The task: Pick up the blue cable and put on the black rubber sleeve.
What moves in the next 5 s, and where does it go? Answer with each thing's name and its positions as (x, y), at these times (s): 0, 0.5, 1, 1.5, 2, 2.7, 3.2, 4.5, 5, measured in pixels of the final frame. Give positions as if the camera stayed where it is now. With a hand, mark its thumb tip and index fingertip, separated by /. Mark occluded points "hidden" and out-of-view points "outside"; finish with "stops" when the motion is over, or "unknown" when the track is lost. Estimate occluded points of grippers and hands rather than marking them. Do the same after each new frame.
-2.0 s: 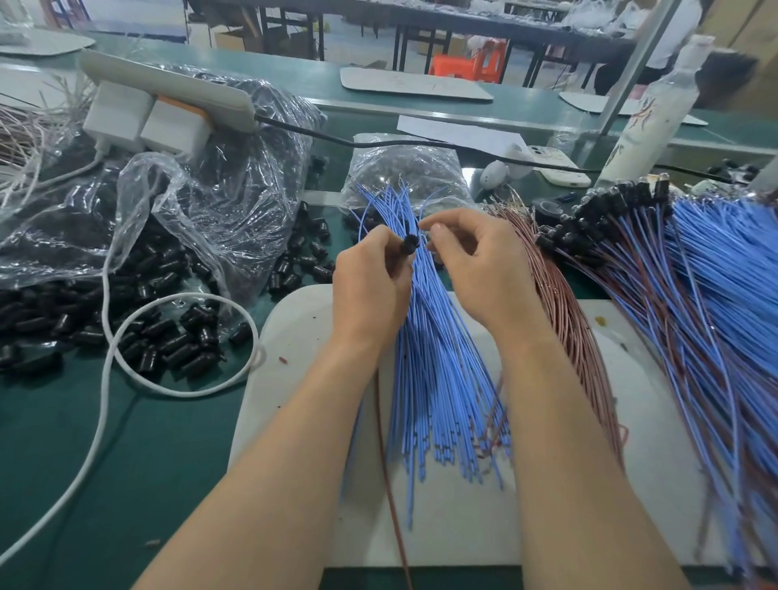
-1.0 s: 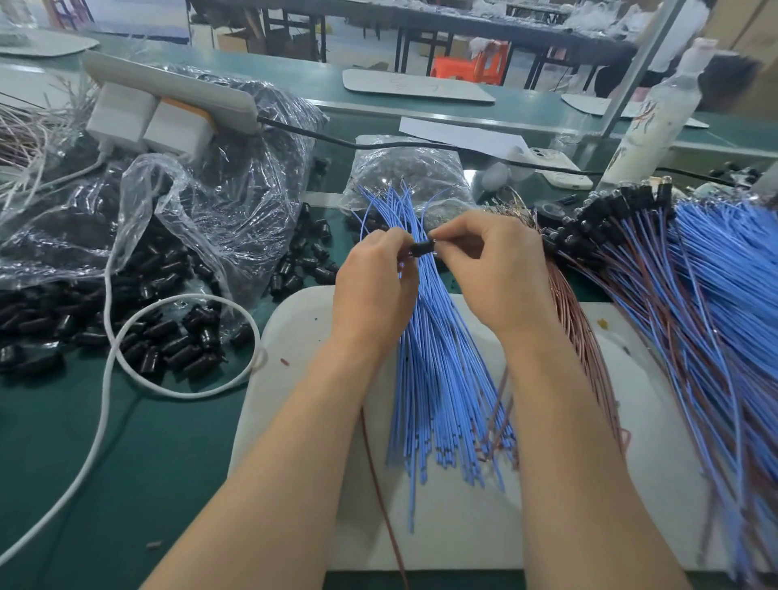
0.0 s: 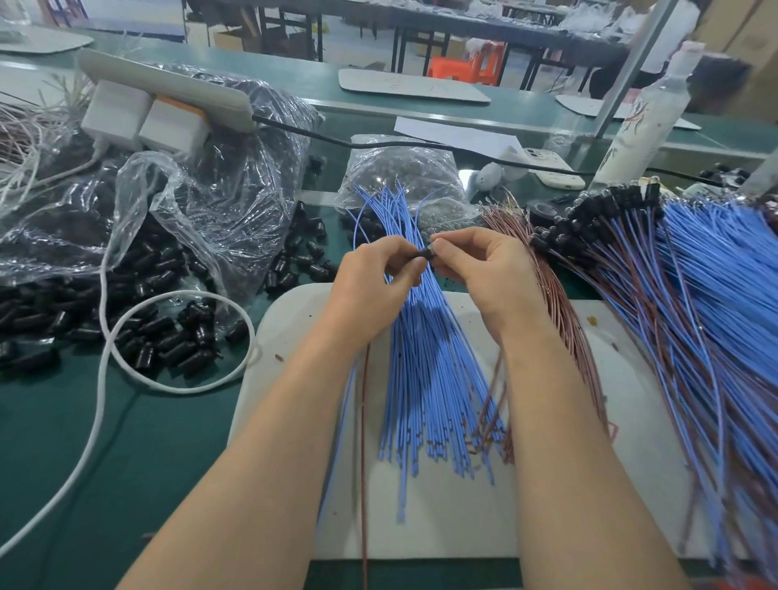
black sleeve with blue and brown cables: (423, 253) (418, 254) (405, 240) (407, 244) (423, 243) (421, 253) (401, 236) (426, 246) (420, 251)
left hand: (419, 259)/(424, 264) (425, 261)/(429, 257) (401, 251)/(414, 236) (401, 254)/(417, 241) (424, 249)/(427, 236) (425, 261)/(428, 255) (400, 248)/(413, 232) (427, 249)/(431, 249) (422, 255)/(427, 245)
right hand: (434, 244)/(432, 239) (428, 247)/(428, 237) (428, 232)/(431, 230) (428, 236)/(422, 230) (440, 223)/(432, 223) (431, 242)/(424, 233) (429, 227)/(426, 226) (442, 231)/(439, 231) (432, 239)/(429, 230)

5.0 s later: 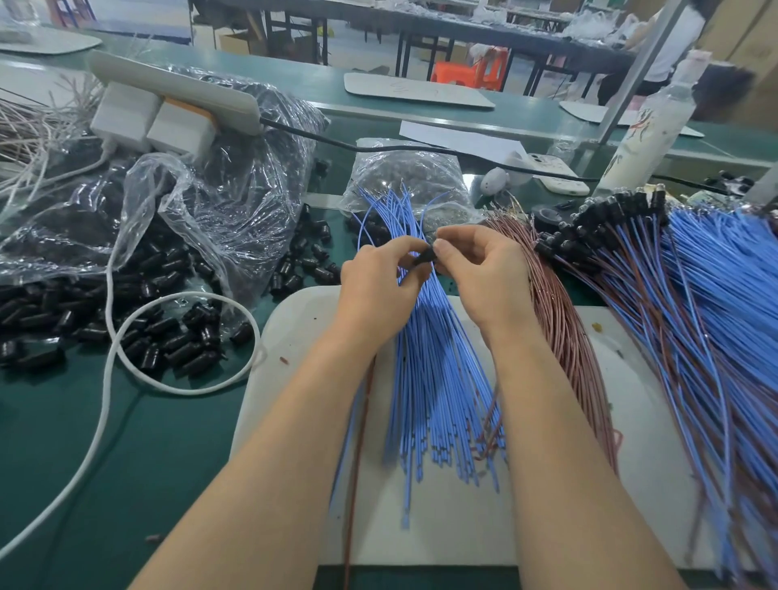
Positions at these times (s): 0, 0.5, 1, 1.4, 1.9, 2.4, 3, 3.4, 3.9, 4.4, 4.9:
black sleeve with blue and brown cables: (424, 255) (405, 241) (410, 243) (417, 247) (427, 258) (427, 261) (423, 258) (402, 241) (406, 238) (413, 247) (423, 254)
left hand: (427, 260)/(432, 250) (405, 255)/(417, 238) (402, 255)/(422, 240) (419, 257)/(430, 240) (423, 262)/(431, 268) (422, 265)/(429, 268) (418, 265)/(429, 265) (399, 251)/(410, 239) (399, 252)/(418, 236) (408, 253)/(426, 236) (417, 260)/(428, 261)
right hand: (437, 244)/(434, 235) (438, 228)/(438, 228) (430, 235)/(425, 230) (435, 238)/(428, 231) (440, 244)/(438, 245) (442, 246)/(436, 247) (435, 244)/(433, 244) (449, 232)/(449, 228) (424, 239)/(419, 226) (429, 240)/(419, 227) (438, 241)/(434, 240)

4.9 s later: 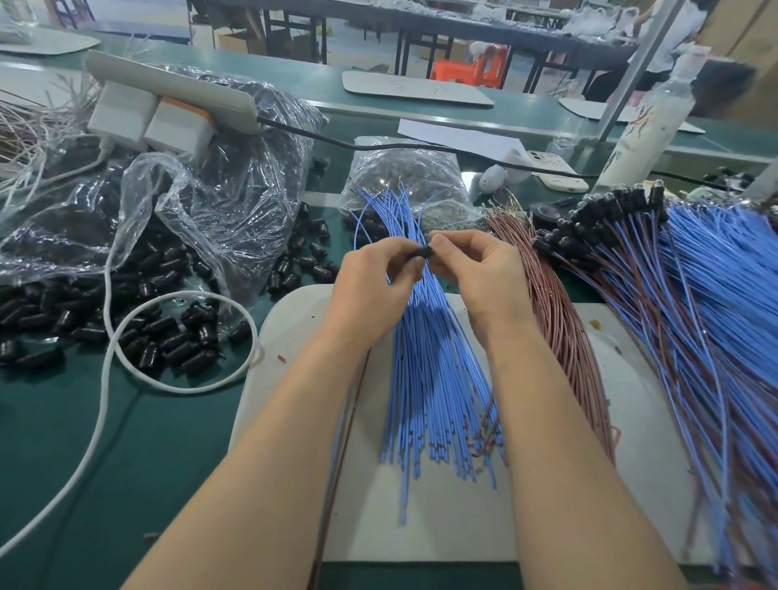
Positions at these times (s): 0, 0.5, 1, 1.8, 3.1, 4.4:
black sleeve with blue and brown cables: (421, 252) (419, 263) (405, 252) (401, 248) (403, 242) (426, 262)
left hand: (415, 258)/(426, 258) (419, 266)/(422, 263) (407, 256)/(409, 259) (401, 250)/(400, 248) (399, 253)/(414, 235) (421, 266)/(431, 261)
right hand: (435, 238)/(431, 237) (482, 234)/(478, 242) (513, 260)/(499, 246) (444, 242)/(457, 240) (442, 226)/(434, 216) (440, 252)/(435, 249)

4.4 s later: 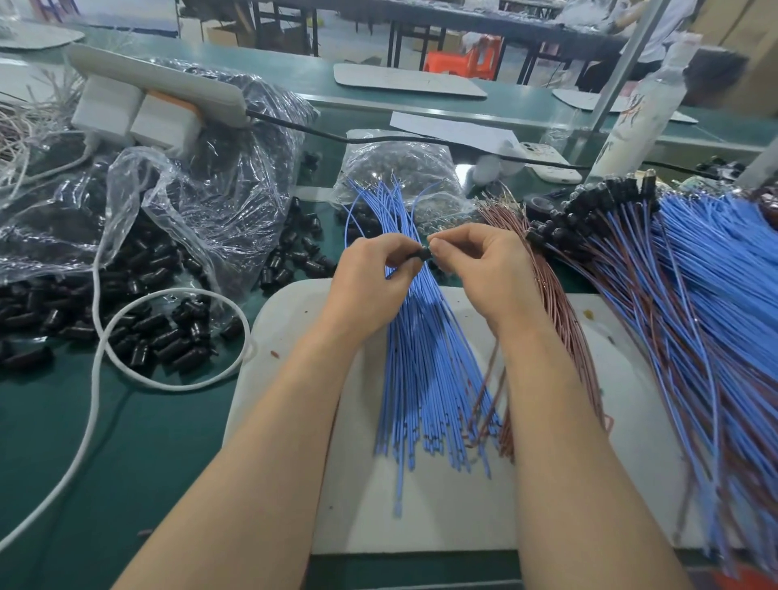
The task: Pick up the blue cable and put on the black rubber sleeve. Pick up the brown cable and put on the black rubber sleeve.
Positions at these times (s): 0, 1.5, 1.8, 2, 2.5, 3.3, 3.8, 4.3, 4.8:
black sleeve with blue and brown cables: (421, 254) (423, 251) (407, 232) (398, 231) (404, 234) (419, 247) (425, 253) (426, 248) outside
left hand: (416, 258)/(425, 253) (438, 251)/(437, 257) (407, 242)/(416, 227) (398, 246)/(410, 228) (401, 247)/(418, 231) (421, 250)/(424, 252) (423, 257)/(426, 261) (424, 254)/(427, 257) outside/(537, 4)
right hand: (434, 244)/(429, 241) (502, 226)/(490, 237) (446, 223)/(441, 215) (436, 225)/(437, 210) (424, 228)/(417, 217) (434, 234)/(425, 226) (431, 239)/(430, 245) (436, 229)/(424, 240) (529, 160)/(469, 189)

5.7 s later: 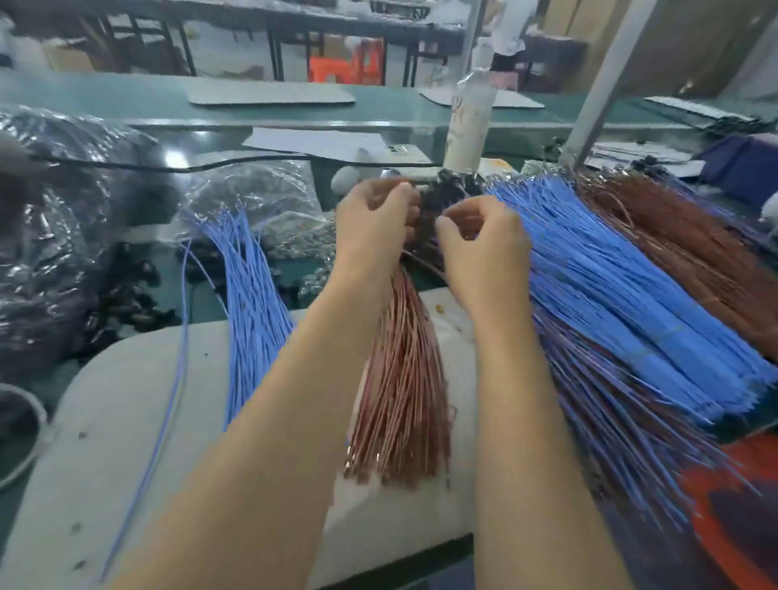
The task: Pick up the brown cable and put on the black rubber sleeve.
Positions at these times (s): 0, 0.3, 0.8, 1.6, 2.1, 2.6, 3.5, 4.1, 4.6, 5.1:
single blue cable: (170, 408) (170, 408) (170, 408) (174, 384) (204, 331) (217, 370) (335, 221) (325, 209) (318, 207) (352, 217)
black rubber sleeve: hidden hidden hidden hidden hidden hidden (251, 273) (214, 268) (225, 269) (224, 269)
left hand: (404, 192)/(409, 184) (113, 212)/(104, 196) (93, 243)/(88, 214) (90, 236)/(83, 242) (139, 244)/(139, 248) (157, 256)/(157, 261) (265, 277)/(270, 278) (220, 273)/(217, 255) (220, 276)/(231, 254) (217, 278)/(232, 256)
right hand: (442, 216)/(444, 212) (199, 274)/(194, 274) (179, 264)/(172, 248) (182, 346)/(187, 346) (211, 301)/(202, 308) (202, 329)/(207, 307) (265, 259)/(245, 271) (314, 199)/(289, 224) (291, 202)/(276, 229) (345, 202)/(318, 220)

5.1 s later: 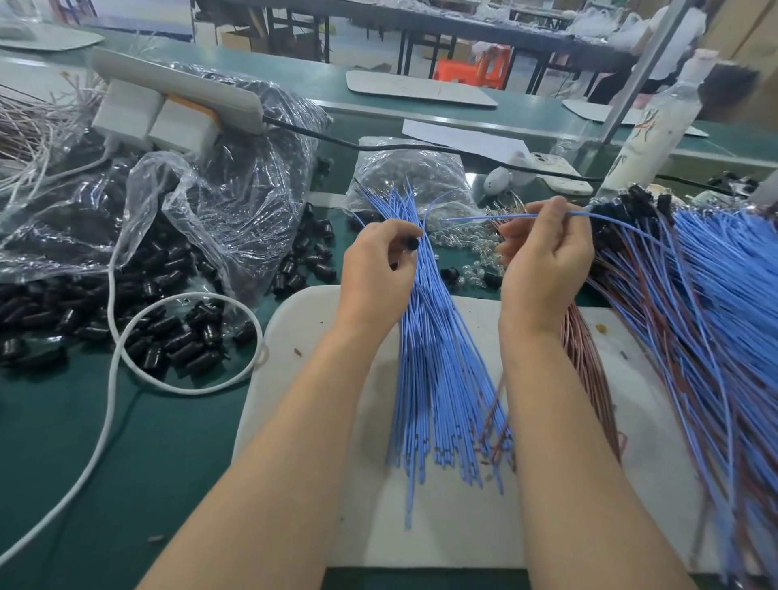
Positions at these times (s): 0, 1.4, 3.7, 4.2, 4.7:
single blue cable: (593, 215) (577, 204) (386, 401) (382, 401) (380, 401)
black rubber sleeve: (410, 243) (427, 248) hidden hidden (386, 224)
left hand: (402, 250)/(420, 233) (425, 254)/(434, 240) unknown
right hand: (561, 201)/(529, 213) (522, 197)/(492, 220) (401, 264)/(381, 266) (395, 267)/(385, 280) (386, 274)/(393, 296)

